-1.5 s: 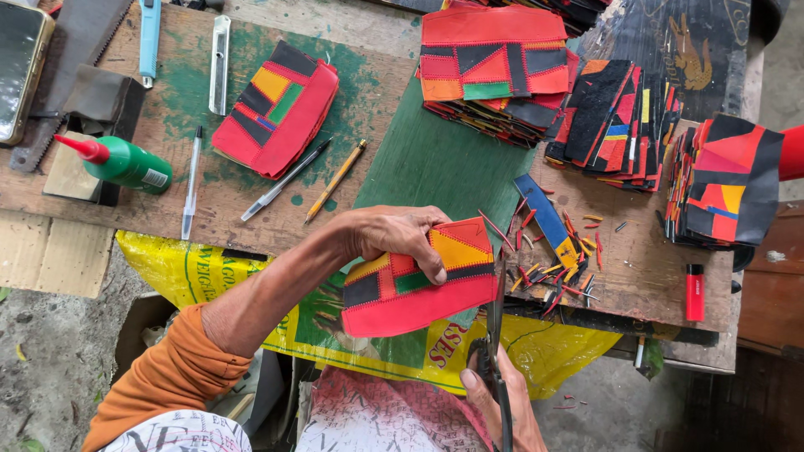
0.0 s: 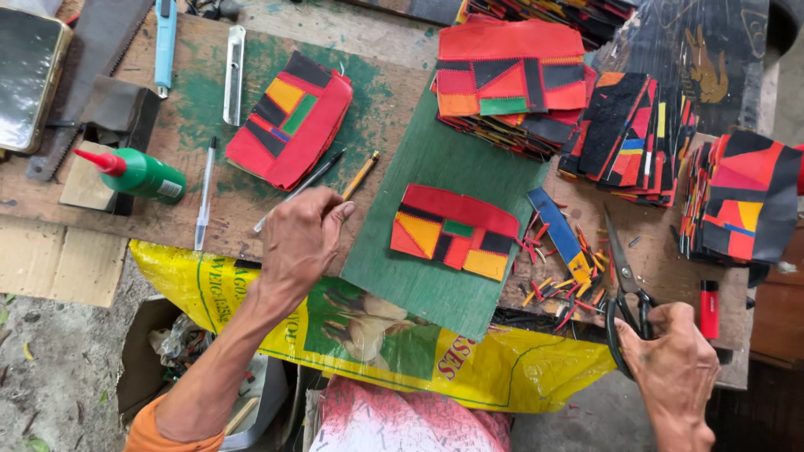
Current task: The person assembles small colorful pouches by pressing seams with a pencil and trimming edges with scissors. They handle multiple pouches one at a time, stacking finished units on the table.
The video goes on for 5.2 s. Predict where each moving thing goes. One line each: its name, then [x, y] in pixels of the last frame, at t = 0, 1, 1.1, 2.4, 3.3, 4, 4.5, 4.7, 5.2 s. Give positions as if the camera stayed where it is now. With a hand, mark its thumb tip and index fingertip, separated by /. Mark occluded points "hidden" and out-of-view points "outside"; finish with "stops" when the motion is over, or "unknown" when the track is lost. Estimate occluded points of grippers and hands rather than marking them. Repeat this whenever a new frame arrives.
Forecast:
black-handled scissors: [628, 288] [619, 262] stops
yellow pencil: [353, 186] [386, 177] [393, 166] [411, 193] [418, 192] stops
blue and yellow template strip: [559, 235] [553, 228] [562, 228] [446, 220] stops
left hand: [352, 206]/[341, 204] [384, 194]/[387, 172] [390, 185]/[393, 162] [406, 206]/[409, 201] [412, 212]/[411, 199] [413, 212]/[412, 198] [401, 211]/[407, 202] stops
right hand: [616, 322]/[659, 314] [551, 254]/[569, 216] [566, 250]/[589, 214] [487, 271]/[490, 259] [434, 273]/[452, 239] [433, 274]/[453, 235] stops

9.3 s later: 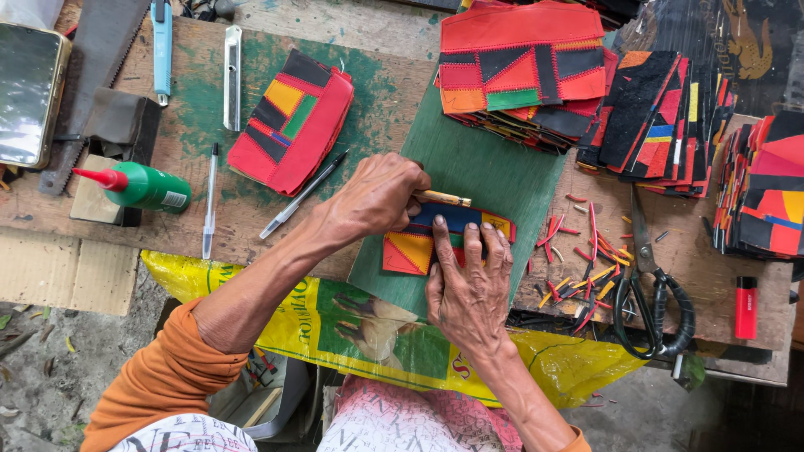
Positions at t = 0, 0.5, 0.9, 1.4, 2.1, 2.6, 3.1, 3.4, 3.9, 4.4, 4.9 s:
yellow pencil: [431, 196] [462, 108] [534, 200] [541, 219] [524, 180] [505, 182] [472, 171] [438, 165] [409, 184] [428, 171] [412, 180]
left hand: [406, 211]/[409, 199] [462, 145]/[438, 154] [538, 223]/[528, 208] [523, 225]/[535, 214] [527, 207]/[527, 195] [499, 204]/[496, 192] [476, 192]/[472, 185] [448, 187]/[444, 180] [426, 196]/[423, 191] [440, 189]/[437, 185] [426, 194]/[422, 188]
right hand: [438, 267]/[440, 220] [435, 273]/[440, 219] [434, 275]/[441, 229] [432, 275]/[444, 240] [435, 278]/[442, 229] [435, 276]/[438, 226] [433, 277]/[438, 228] [435, 277]/[438, 216] [435, 278]/[428, 212] stops

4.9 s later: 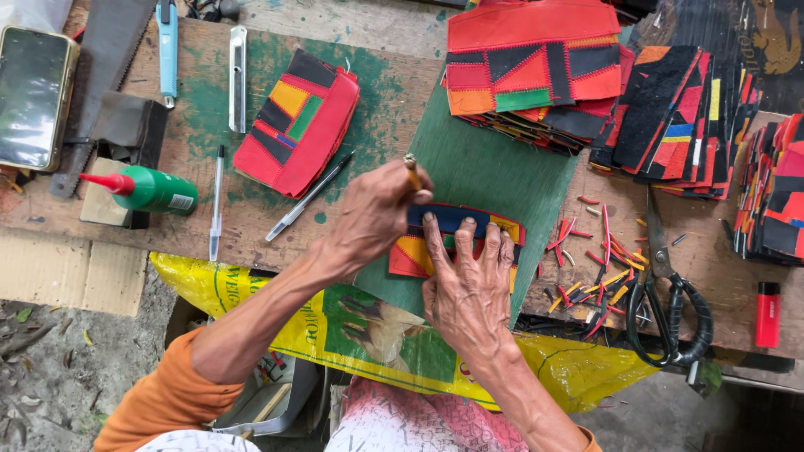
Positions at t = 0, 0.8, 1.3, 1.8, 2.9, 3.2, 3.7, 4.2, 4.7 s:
yellow pencil: [415, 180] [396, 187] [397, 194] [406, 184] [517, 193] [530, 214] [397, 170] [371, 185] [389, 192]
blue and yellow template strip: [460, 222] [459, 219] [459, 219] [460, 219] [467, 223] [471, 220] [557, 222] [568, 213] [568, 213]
left hand: [429, 194]/[424, 188] [405, 201]/[400, 193] [407, 209]/[400, 200] [415, 204]/[412, 194] [516, 220]/[513, 210] [496, 240]/[518, 226] [413, 186]/[421, 181] [397, 197]/[401, 198] [407, 204]/[411, 202]
right hand: [437, 278]/[430, 214] [438, 276]/[429, 214] [438, 276]/[431, 214] [437, 276]/[432, 215] [434, 278]/[443, 236] [435, 270]/[444, 233] [521, 252]/[549, 210] [514, 260]/[524, 232] [514, 260]/[524, 231]

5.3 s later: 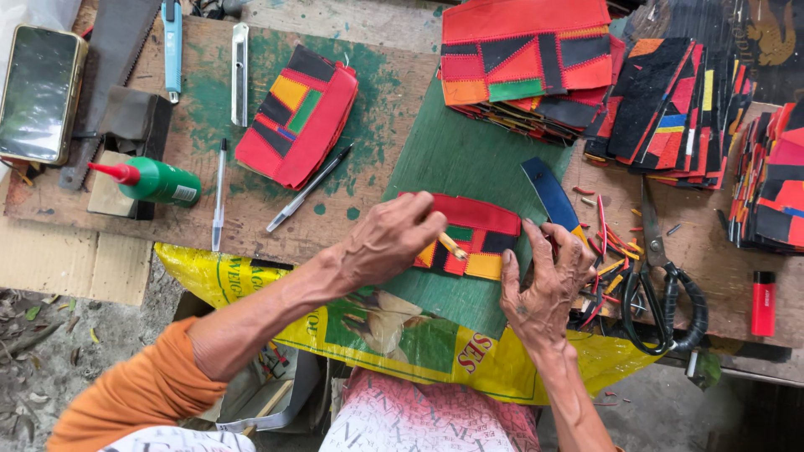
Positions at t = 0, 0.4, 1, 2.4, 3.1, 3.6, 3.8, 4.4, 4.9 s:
red patchwork pouch with two yellow patches: [456, 237] [456, 237] [445, 234] [541, 81] stops
yellow pencil: [443, 239] [466, 182] [525, 229] outside [290, 104] [254, 77] [328, 183] [364, 222] [355, 200]
blue and yellow template strip: [555, 203] [555, 203] [555, 203] [555, 203] [576, 245] [562, 239] [558, 233] [587, 237] [551, 244]
red patchwork pouch with purple stripe: [297, 117] [297, 117] [297, 117] [297, 117] [312, 127] [294, 106] [415, 186] [450, 258] [450, 258]
left hand: [427, 230]/[433, 220] [484, 204]/[490, 203] [507, 245]/[517, 222] outside [296, 117]/[272, 97] [286, 92]/[276, 102] [377, 206]/[375, 206] [385, 259]/[365, 187] [392, 226]/[381, 162]
right hand: [507, 257]/[527, 223] [506, 256]/[526, 222] [504, 256]/[524, 218] [617, 99]/[741, 3] [583, 267]/[604, 235] [563, 273]/[590, 241] [569, 268]/[592, 234] [598, 273]/[632, 243] [574, 277]/[606, 240]

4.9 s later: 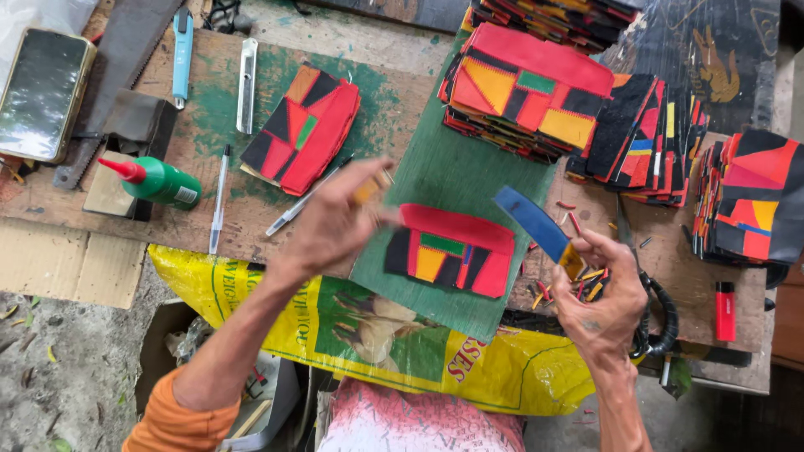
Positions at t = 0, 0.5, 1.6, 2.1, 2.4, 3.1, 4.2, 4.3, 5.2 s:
yellow pencil: [366, 191] [443, 189] [432, 195] [436, 197] [436, 193] [436, 197] [443, 207] [447, 210] [520, 232]
blue and yellow template strip: [541, 231] [472, 229] [468, 228] [466, 230] [463, 228] [463, 229] [467, 232] [466, 231] [455, 234]
left hand: [398, 217]/[391, 158] [439, 214]/[444, 205] [435, 223]/[434, 210] [417, 220]/[426, 210] [414, 220]/[423, 213] [416, 222]/[424, 214] [416, 221]/[421, 214] [418, 225]/[421, 215] [513, 249]/[513, 238]
right hand: [559, 267]/[586, 232] [507, 257]/[521, 219] [452, 282]/[456, 253] [453, 288]/[459, 243] [452, 290]/[458, 242] [453, 291]/[458, 243] [448, 293]/[455, 239] [444, 289]/[449, 236] [433, 286]/[446, 250]

